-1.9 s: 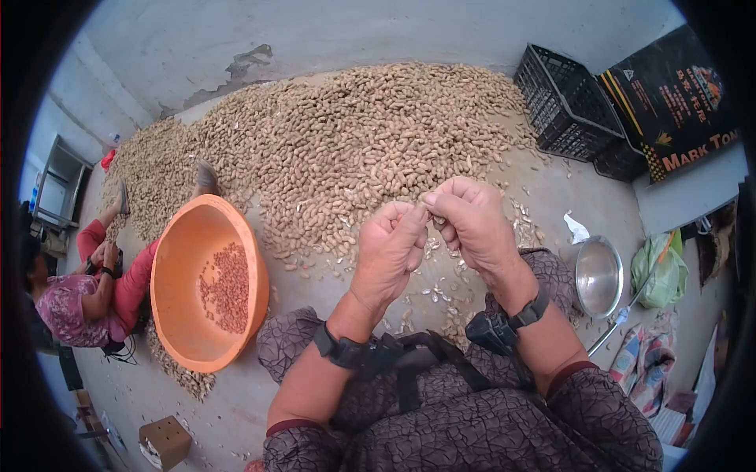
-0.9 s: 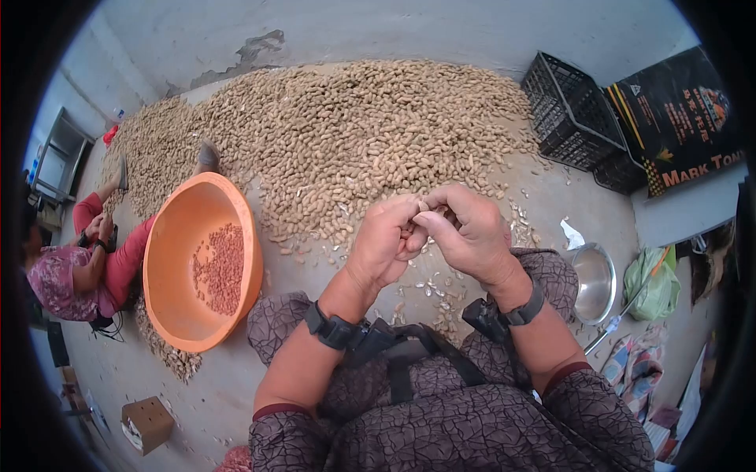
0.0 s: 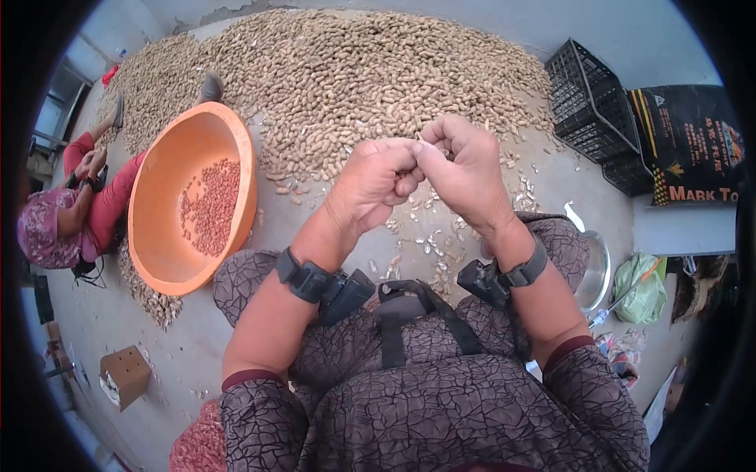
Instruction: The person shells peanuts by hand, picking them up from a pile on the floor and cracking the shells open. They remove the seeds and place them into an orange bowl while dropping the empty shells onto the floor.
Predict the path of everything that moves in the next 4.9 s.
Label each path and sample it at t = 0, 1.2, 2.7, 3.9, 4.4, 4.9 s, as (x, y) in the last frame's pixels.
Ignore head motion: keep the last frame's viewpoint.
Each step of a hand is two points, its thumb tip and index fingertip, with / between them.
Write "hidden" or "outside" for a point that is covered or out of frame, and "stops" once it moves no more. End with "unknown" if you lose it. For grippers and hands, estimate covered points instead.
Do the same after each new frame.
peanut pod: (418, 143) (331, 183) hidden hidden hidden hidden
left hand: (418, 151)/(428, 163) (333, 183)/(343, 184) (251, 137)/(247, 138) (271, 147)/(271, 133) (269, 151)/(270, 133) (282, 150)/(282, 132)
right hand: (421, 148)/(427, 150) (331, 183)/(333, 183) (362, 209)/(365, 196) (355, 203)/(363, 197) (365, 198)/(368, 200) (376, 195)/(381, 199)

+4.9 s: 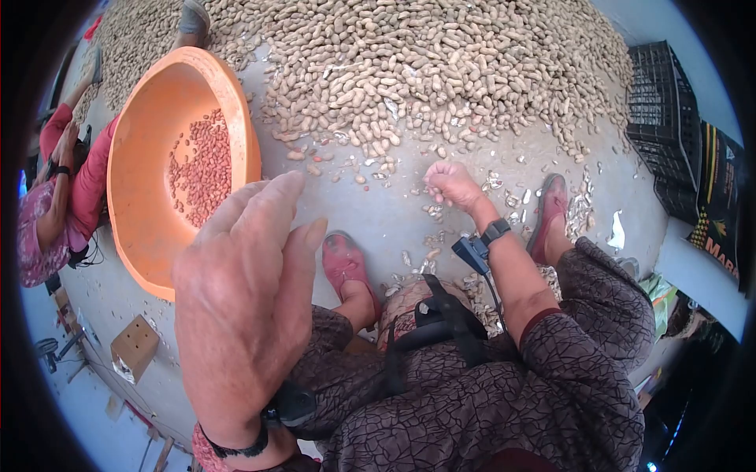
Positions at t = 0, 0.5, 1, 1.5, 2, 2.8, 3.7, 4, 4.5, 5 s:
handful of peanut pods: (439, 192) (453, 179) (473, 159) (586, 281) (638, 361) hidden hidden hidden (700, 316) (695, 301)
peanut pod: hidden hidden (455, 129) (557, 236) (645, 353) (700, 381) (694, 313) (698, 311) (688, 302) (684, 293)
left hand: (302, 231)/(296, 180) (312, 239)/(302, 185) (372, 228)/(388, 180) (531, 264)/(546, 209) (641, 374)/(651, 336) (675, 423)/(710, 368) (691, 334)/(692, 291) (698, 316)/(713, 274) (681, 296)/(688, 280) (683, 293)/(680, 271)
right hand: (425, 179)/(429, 184) (436, 157)/(447, 155) (466, 130)/(447, 122) (600, 245)/(561, 184) (691, 342)/(662, 292) (691, 406)/(675, 358) (697, 341)/(674, 319) (716, 313)/(701, 300) (692, 325)/(686, 320) (675, 320)/(679, 298)

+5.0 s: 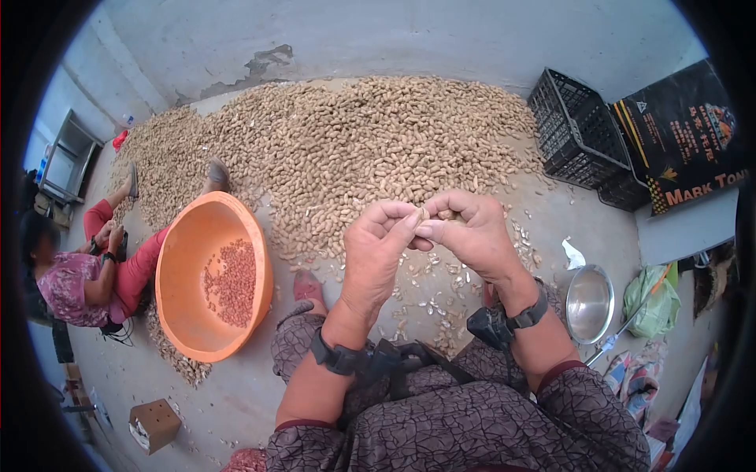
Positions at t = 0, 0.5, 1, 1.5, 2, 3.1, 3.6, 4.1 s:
handful of peanut pods: (446, 215) hidden hidden hidden hidden (444, 229) (465, 238) (458, 221)
peanut pod: hidden hidden hidden hidden hidden hidden (436, 249) (425, 227)
left hand: (413, 215)/(414, 210) (416, 223)/(417, 224) (411, 220)/(419, 222) (416, 228)/(420, 228) (407, 227)/(413, 224) (411, 229)/(423, 221) (416, 232)/(419, 225) (414, 224)/(423, 220)
right hand: (423, 229)/(422, 220) (423, 235)/(423, 232) (426, 233)/(422, 231) (432, 236)/(430, 233) (428, 236)/(436, 241) (432, 226)/(432, 229) (450, 248)/(449, 245) (435, 221)/(435, 227)

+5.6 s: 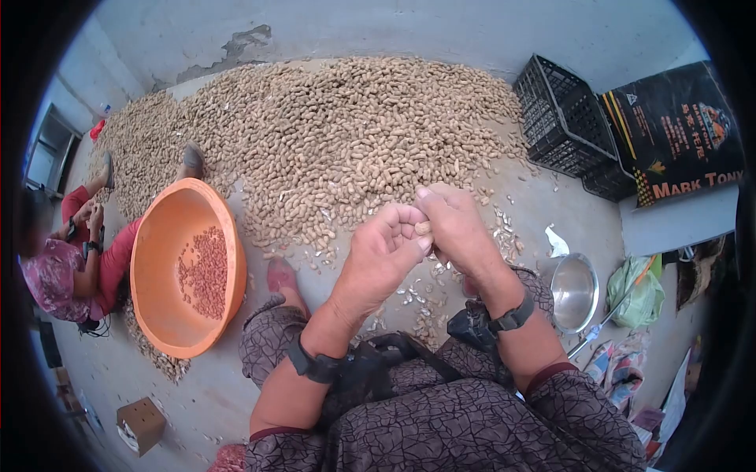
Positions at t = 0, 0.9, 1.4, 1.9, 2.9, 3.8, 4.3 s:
peanut pod: (423, 228) (405, 214) (413, 221) (408, 216) (384, 212) (381, 215) (393, 216)
left hand: (424, 236)/(428, 220) (398, 220)/(410, 200) (408, 233)/(427, 213) (404, 242)/(424, 204) (375, 208)/(392, 195) (368, 206)/(382, 219) (386, 215)/(398, 226)
right hand: (424, 190)/(421, 219) (393, 225)/(395, 213) (403, 233)/(387, 227) (400, 229)/(388, 224) (403, 215)/(403, 211) (385, 230)/(385, 228) (400, 227)/(405, 223)

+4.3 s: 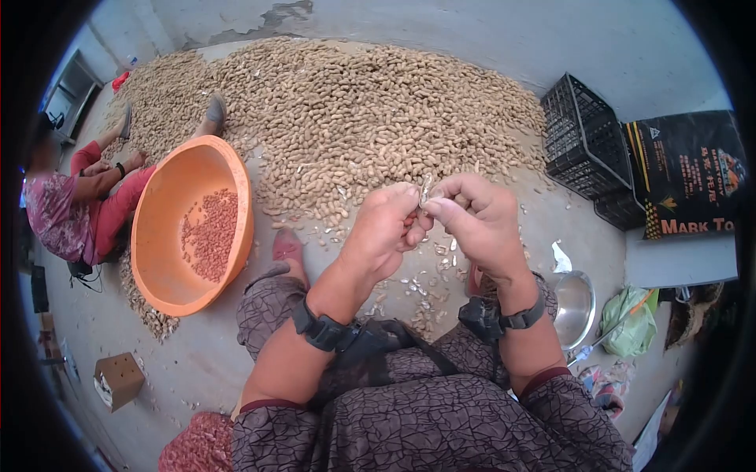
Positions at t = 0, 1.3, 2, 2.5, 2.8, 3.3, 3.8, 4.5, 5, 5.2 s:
peanut pod: hidden (427, 194) (447, 202) (452, 207) (448, 201) (445, 202) (429, 189) (417, 199) (436, 201) (431, 206)
left hand: (417, 193)/(427, 206) (414, 186)/(428, 184) (444, 213)/(455, 196) (438, 231)/(457, 202) (437, 223)/(453, 199) (431, 226)/(451, 199) (425, 190)/(438, 177) (399, 187)/(418, 183) (417, 193)/(439, 201) (420, 194)/(436, 214)
right hand: (433, 205)/(437, 202) (433, 205)/(434, 203) (441, 209)/(422, 194) (448, 213)/(423, 201) (440, 208)/(421, 203) (441, 205)/(424, 210) (437, 187)/(435, 201) (428, 196)/(422, 198) (440, 208)/(439, 202) (444, 214)/(446, 209)

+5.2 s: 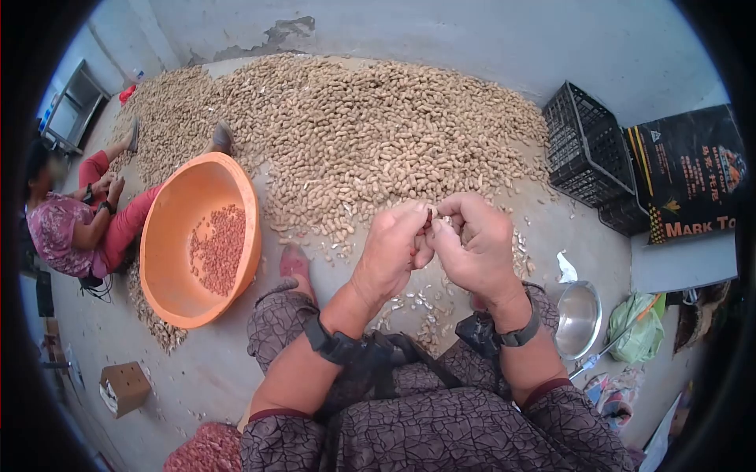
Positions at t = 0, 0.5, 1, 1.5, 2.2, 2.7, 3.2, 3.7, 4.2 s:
peanut pod: (431, 216) (487, 255) hidden hidden hidden hidden hidden hidden hidden
peanut pod: hidden hidden hidden (422, 209) (432, 218) (426, 218) (430, 214) (421, 209) (409, 225)
left hand: (420, 205)/(436, 224) (415, 212)/(434, 216) (457, 229)/(467, 225) (407, 195)/(431, 209) (426, 210)/(450, 211) (419, 211)/(451, 221) (422, 210)/(450, 217) (414, 208)/(425, 206) (399, 214)/(413, 209)
right hand: (443, 223)/(445, 218) (485, 230)/(487, 239) (452, 187)/(444, 229) (439, 214)/(430, 204) (437, 219)/(426, 202) (426, 220)/(413, 225) (423, 218)/(415, 216) (424, 212)/(424, 222) (419, 229)/(415, 228)

